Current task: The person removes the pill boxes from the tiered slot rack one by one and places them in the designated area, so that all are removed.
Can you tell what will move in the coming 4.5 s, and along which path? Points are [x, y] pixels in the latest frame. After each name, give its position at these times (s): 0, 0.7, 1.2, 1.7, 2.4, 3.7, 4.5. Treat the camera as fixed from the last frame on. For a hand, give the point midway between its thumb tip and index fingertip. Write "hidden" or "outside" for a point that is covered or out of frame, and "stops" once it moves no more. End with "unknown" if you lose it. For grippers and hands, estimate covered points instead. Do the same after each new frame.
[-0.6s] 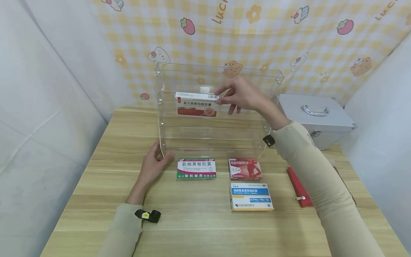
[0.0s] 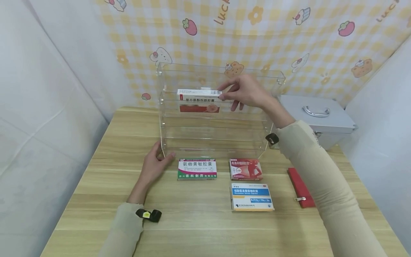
white and red medicine box: [199, 101] [203, 86] [202, 88] [199, 115] [199, 156] [199, 193] [201, 195]
right hand: [217, 94] [224, 78] [224, 79] [221, 104] [219, 144] [216, 181] [216, 186]

